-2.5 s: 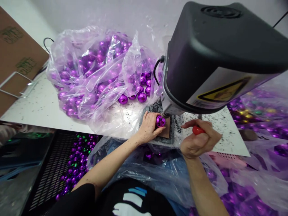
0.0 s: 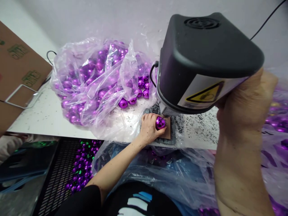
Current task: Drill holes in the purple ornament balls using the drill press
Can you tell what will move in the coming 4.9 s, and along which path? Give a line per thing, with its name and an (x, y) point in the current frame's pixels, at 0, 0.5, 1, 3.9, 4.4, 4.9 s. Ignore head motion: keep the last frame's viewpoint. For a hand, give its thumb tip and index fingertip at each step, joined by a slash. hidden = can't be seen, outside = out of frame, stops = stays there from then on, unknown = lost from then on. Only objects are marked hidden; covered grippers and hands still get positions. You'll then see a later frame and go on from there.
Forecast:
purple ornament ball: (132, 100) (132, 100) (132, 100) (146, 120) (150, 122) (159, 122)
drill press lever with red knob: hidden (210, 126) (204, 128) hidden hidden hidden
left hand: (165, 126)/(160, 119) (164, 126)/(161, 118) (164, 127)/(160, 119) (151, 128)/(150, 112) (153, 122)/(153, 117) (162, 128)/(160, 116)

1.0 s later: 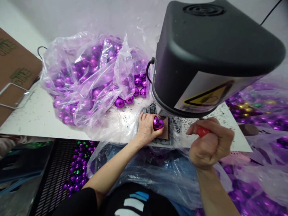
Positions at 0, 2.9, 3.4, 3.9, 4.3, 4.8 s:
purple ornament ball: (129, 98) (142, 121) (147, 123) (157, 122) stops
drill press lever with red knob: (202, 131) hidden hidden hidden (249, 81) (217, 126)
left hand: (161, 126)/(158, 119) (148, 129)/(147, 112) (150, 123)/(150, 117) (160, 128)/(157, 115) (162, 128)/(159, 117) (162, 128)/(158, 118)

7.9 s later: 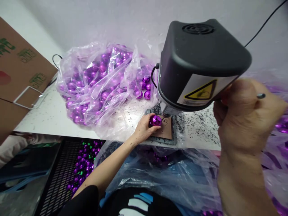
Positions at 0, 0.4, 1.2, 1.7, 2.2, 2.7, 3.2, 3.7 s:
purple ornament ball: (156, 122) (162, 122) (162, 123) (162, 123) (161, 123) (161, 123) (147, 163) hidden
drill press lever with red knob: (226, 95) (227, 95) (213, 121) (205, 126) (200, 127) (223, 106) stops
left hand: (160, 126)/(156, 115) (165, 127)/(163, 117) (165, 128)/(162, 119) (165, 128)/(162, 118) (165, 128)/(162, 118) (165, 128)/(162, 118) (151, 129)/(149, 118) (130, 102)/(133, 92)
right hand: (240, 78)/(216, 99) (237, 76)/(215, 97) (216, 115)/(205, 114) (206, 124)/(197, 119) (197, 127)/(191, 121) (235, 96)/(210, 104) (235, 91)/(213, 102) (229, 94)/(212, 101)

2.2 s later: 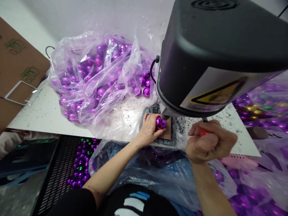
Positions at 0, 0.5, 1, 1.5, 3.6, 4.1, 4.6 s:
purple ornament ball: (161, 122) (161, 123) (144, 165) hidden hidden hidden hidden
drill press lever with red knob: (204, 132) (237, 110) (237, 109) (235, 108) hidden hidden hidden
clear plastic bag of purple balls: (99, 79) (99, 79) (99, 79) (99, 79) hidden (99, 85) (97, 85)
left hand: (164, 128)/(161, 117) (164, 128)/(162, 117) (149, 130)/(148, 118) (128, 99)/(131, 89) unknown
right hand: (201, 131)/(194, 125) (257, 100)/(219, 107) (260, 93)/(224, 104) (249, 97)/(222, 103) unknown

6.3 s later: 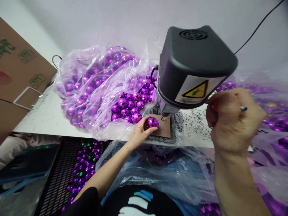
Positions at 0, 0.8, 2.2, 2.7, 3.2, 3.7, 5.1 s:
purple ornament ball: (152, 124) (161, 122) (161, 122) (160, 143) hidden hidden hidden
purple ornament ball: (137, 118) (137, 118) (137, 118) (137, 118) (140, 118) (149, 121) (162, 122)
drill press lever with red knob: (216, 105) (218, 102) (191, 125) hidden hidden hidden (204, 122)
left hand: (157, 127)/(152, 116) (166, 128)/(161, 117) (165, 126)/(161, 117) (162, 147)/(160, 133) (144, 120)/(141, 110) (148, 118)/(151, 116) (165, 127)/(161, 116)
right hand: (227, 93)/(208, 102) (230, 87)/(210, 101) (194, 126)/(186, 120) (235, 72)/(214, 92) (234, 74)/(212, 92) (235, 72)/(212, 90) (202, 120)/(196, 115)

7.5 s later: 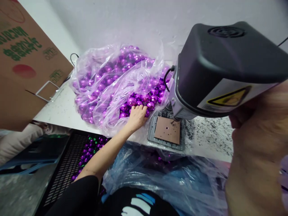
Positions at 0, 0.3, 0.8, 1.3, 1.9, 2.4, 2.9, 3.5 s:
purple ornament ball: (145, 112) (150, 117) (163, 125) (169, 126) (170, 126) (169, 127) (170, 125) (164, 144)
drill press lever with red knob: hidden hidden (253, 100) (252, 102) (225, 133) (221, 135) (216, 136) (251, 106)
left hand: (146, 116)/(147, 108) (147, 116)/(151, 111) (169, 130)/(164, 119) (174, 131)/(170, 122) (173, 131)/(170, 121) (173, 131)/(171, 121) (174, 131)/(171, 123) (172, 154)/(168, 135)
right hand: (287, 82)/(237, 102) (283, 81)/(237, 102) outside/(245, 108) (286, 80)/(240, 102) (222, 131)/(217, 122) (224, 135)/(215, 124) (219, 136)/(213, 126) (281, 92)/(233, 108)

